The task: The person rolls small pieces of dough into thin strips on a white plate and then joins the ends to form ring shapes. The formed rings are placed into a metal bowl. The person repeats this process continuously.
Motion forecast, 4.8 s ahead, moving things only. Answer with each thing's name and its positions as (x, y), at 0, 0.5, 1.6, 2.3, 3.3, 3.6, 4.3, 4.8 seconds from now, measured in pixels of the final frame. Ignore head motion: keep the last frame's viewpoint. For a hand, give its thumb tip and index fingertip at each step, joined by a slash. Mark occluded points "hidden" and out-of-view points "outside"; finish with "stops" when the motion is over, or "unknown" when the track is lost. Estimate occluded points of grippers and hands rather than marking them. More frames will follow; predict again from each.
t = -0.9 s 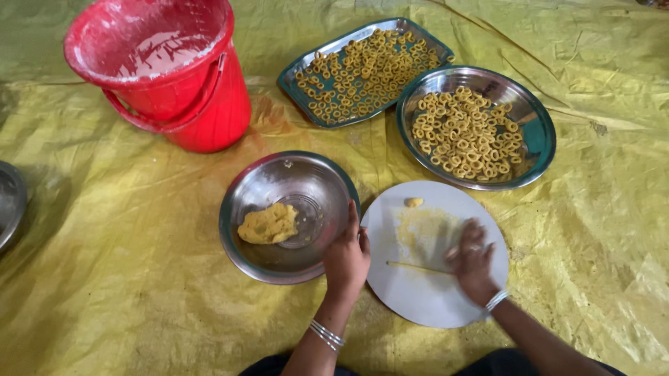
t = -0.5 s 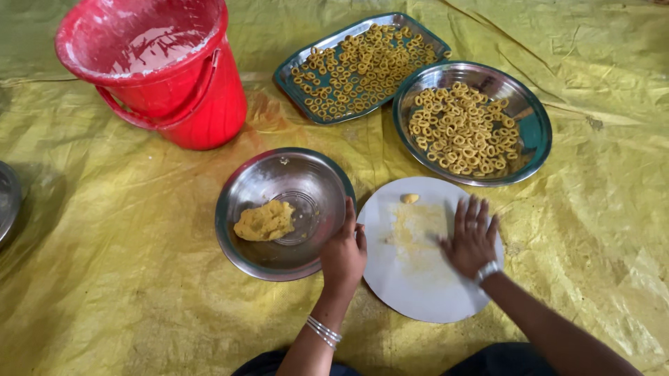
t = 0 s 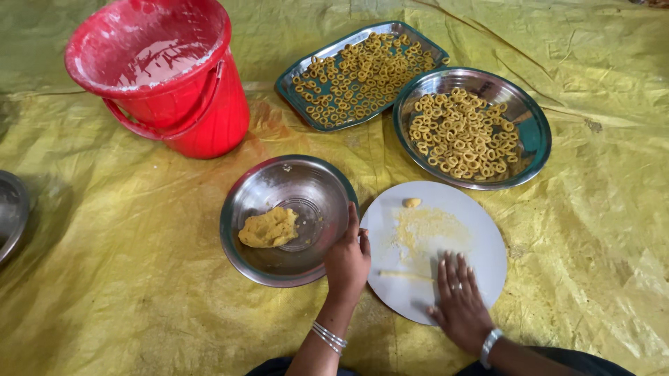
thin yellow dough strip: (424, 278) (423, 245) (421, 254) (428, 249) (424, 261) (420, 238) (427, 236) (436, 255)
left hand: (364, 231)/(350, 201) (364, 230)/(349, 200) (363, 227)/(347, 199) (363, 229)/(343, 199) (363, 231)/(345, 200) (363, 229)/(344, 196) (367, 234)/(352, 200) (412, 270)/(413, 250)
right hand: (421, 298)/(441, 253) (418, 241)/(436, 201) (369, 275)/(379, 233) (380, 258)/(399, 225) (408, 307)/(426, 266) (406, 248)/(429, 218) (421, 253)/(447, 219) (461, 273)/(465, 257)

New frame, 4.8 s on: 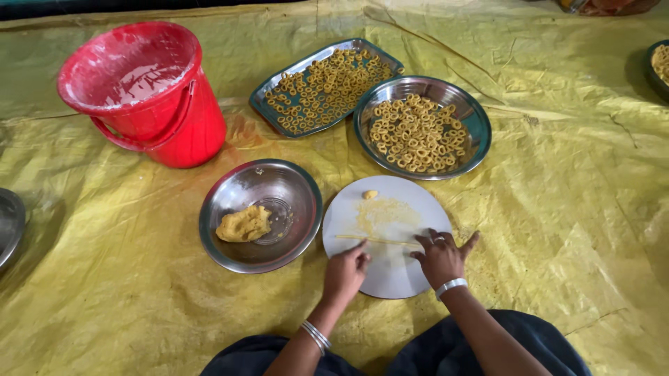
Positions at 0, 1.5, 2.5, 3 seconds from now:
thin yellow dough strip: (391, 241) (404, 239) (401, 246) (397, 242)
left hand: (368, 255)/(369, 238) (398, 234)/(401, 231) (396, 247)/(382, 212) (397, 239)/(392, 225)
right hand: (415, 256)/(418, 242) (413, 243)/(411, 230) (411, 245)/(401, 239) (412, 239)/(408, 236)

